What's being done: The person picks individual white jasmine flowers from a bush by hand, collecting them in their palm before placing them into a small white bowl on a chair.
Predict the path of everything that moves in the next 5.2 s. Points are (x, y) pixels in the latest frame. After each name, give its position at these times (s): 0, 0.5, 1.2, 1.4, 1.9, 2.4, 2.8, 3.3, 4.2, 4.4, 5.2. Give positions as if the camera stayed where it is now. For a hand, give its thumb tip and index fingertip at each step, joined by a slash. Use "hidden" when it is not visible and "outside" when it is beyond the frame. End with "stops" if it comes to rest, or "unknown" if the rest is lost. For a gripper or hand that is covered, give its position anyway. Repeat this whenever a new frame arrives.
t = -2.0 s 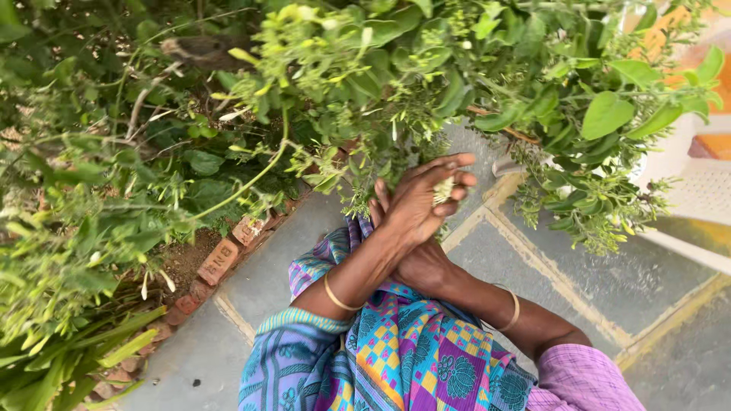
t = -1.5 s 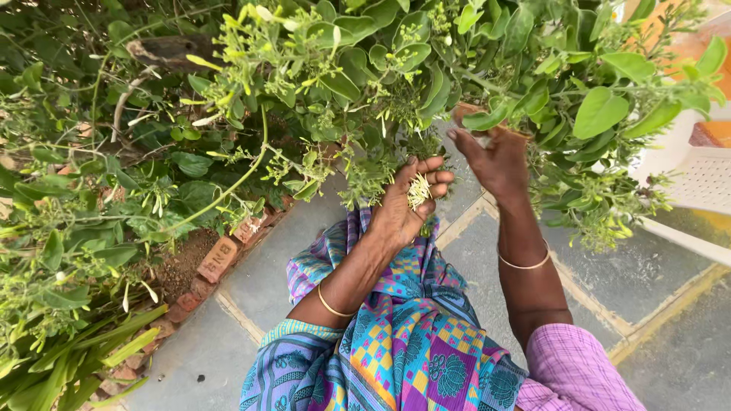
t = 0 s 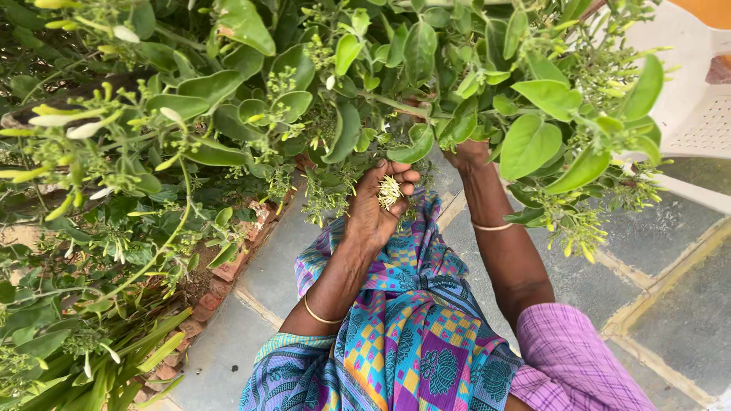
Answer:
right hand: (447, 116)/(429, 95) (402, 163)/(411, 135) (388, 131)/(389, 98) (395, 128)/(395, 105) (401, 122)/(405, 110) (408, 112)/(410, 99) (408, 108)/(417, 80) (411, 109)/(416, 87) (344, 146)/(338, 147) (370, 161)/(368, 162) (333, 138)/(337, 125)

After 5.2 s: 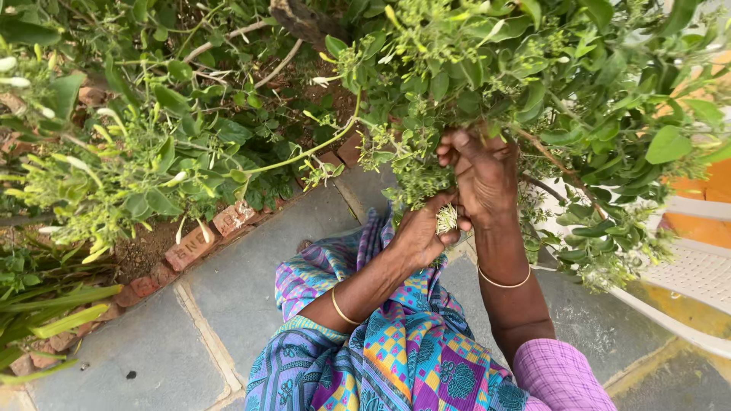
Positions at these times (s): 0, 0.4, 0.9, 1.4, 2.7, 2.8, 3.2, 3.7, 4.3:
bunch of white jasmine buds: (447, 218) (384, 257) hidden hidden (391, 238) (389, 237) (390, 236) (419, 239) (440, 225)
left hand: (449, 191)/(460, 198) (397, 229)/(409, 244) (385, 174)/(383, 164) (337, 209)/(343, 197) (399, 206)/(413, 227) (399, 205)/(413, 226) (401, 205)/(414, 225) (427, 198)/(444, 226) (444, 185)/(464, 210)
right hand: (459, 135)/(463, 128) (444, 173)/(429, 146) (421, 188)/(399, 164) (393, 180)/(375, 165) (444, 109)/(454, 86) (426, 87)/(436, 69) (406, 173)/(418, 168) (590, 34)/(596, 27) (497, 196)/(499, 193)

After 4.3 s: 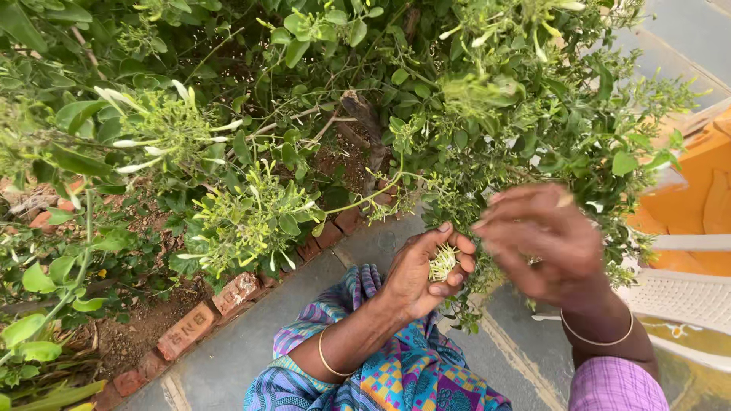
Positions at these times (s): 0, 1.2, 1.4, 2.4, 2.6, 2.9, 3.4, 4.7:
bunch of white jasmine buds: (443, 263) (448, 267) (446, 267) (425, 258) (427, 258) (430, 261) (422, 264) (426, 267)
left hand: (443, 227)/(463, 247) (452, 233)/(469, 253) (450, 233)/(467, 252) (426, 227)/(442, 243) (427, 226)/(443, 241) (432, 230)/(449, 247) (422, 232)/(439, 248) (430, 235)/(447, 252)
right hand: (494, 225)/(495, 222) (555, 122)/(562, 109) (554, 117)/(555, 112) (456, 154)/(463, 160) (447, 238)/(456, 238) (500, 183)/(503, 183) (517, 128)/(528, 118) (471, 158)/(466, 152)

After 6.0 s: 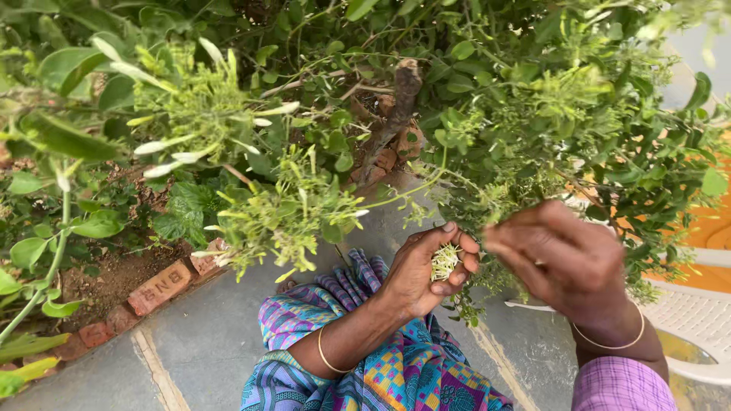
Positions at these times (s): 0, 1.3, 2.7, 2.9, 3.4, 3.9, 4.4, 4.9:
bunch of white jasmine buds: (444, 261) (448, 261) (427, 262) (431, 260) (440, 256) (443, 252) (433, 255) (440, 258)
left hand: (449, 228)/(467, 248) (451, 227)/(469, 245) (430, 230)/(447, 246) (434, 228)/(450, 246) (443, 221)/(455, 235) (448, 220)/(464, 240) (436, 222)/(453, 240) (444, 224)/(459, 237)
right hand: (499, 226)/(506, 223) (490, 225)/(489, 202) (495, 148)/(510, 143) (500, 149)/(508, 147) (474, 233)/(487, 223) (497, 86)/(510, 64) (488, 88)/(500, 67) (484, 237)/(489, 232)

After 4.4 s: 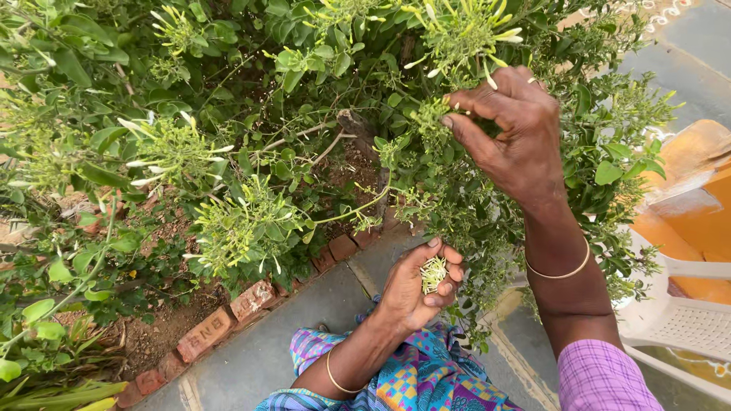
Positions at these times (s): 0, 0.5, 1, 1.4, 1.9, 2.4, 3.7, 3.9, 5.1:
bunch of white jasmine buds: (433, 274) (440, 276) (438, 243) (425, 202) (431, 191) (435, 187) (440, 188) stops
left hand: (433, 242)/(451, 258) (440, 243)/(455, 254) (434, 206)/(458, 227) (414, 162)/(446, 171) (419, 163)/(445, 140) (413, 150)/(452, 135) (421, 151)/(459, 137) stops
right hand: (449, 117)/(455, 99) (459, 247)/(462, 242) (497, 164)/(477, 110) (483, 198)/(457, 168) (518, 130)/(502, 117) (490, 93)/(493, 86) (536, 84)/(540, 79) (574, 19)/(597, 0) (514, 93)/(546, 82)

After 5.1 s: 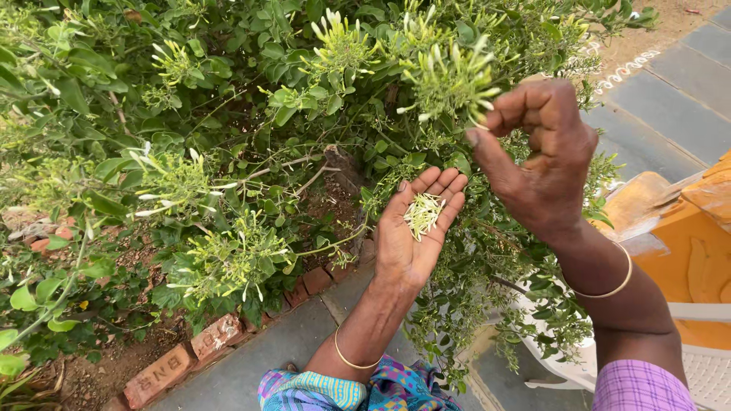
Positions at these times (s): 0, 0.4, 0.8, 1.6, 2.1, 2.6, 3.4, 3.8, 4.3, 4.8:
bunch of white jasmine buds: (423, 215) (427, 212) (427, 211) (426, 211) (427, 212) (428, 214) (423, 214) (430, 212) (432, 211) (441, 213)
right hand: (480, 126)/(504, 117) (492, 142)/(519, 137) (471, 127)/(490, 125) (486, 129)/(493, 125) (492, 103)/(497, 100) (469, 166)/(472, 163) (510, 95)/(514, 101) (443, 190)/(444, 178) (470, 106)/(417, 112) (473, 114)/(443, 115)

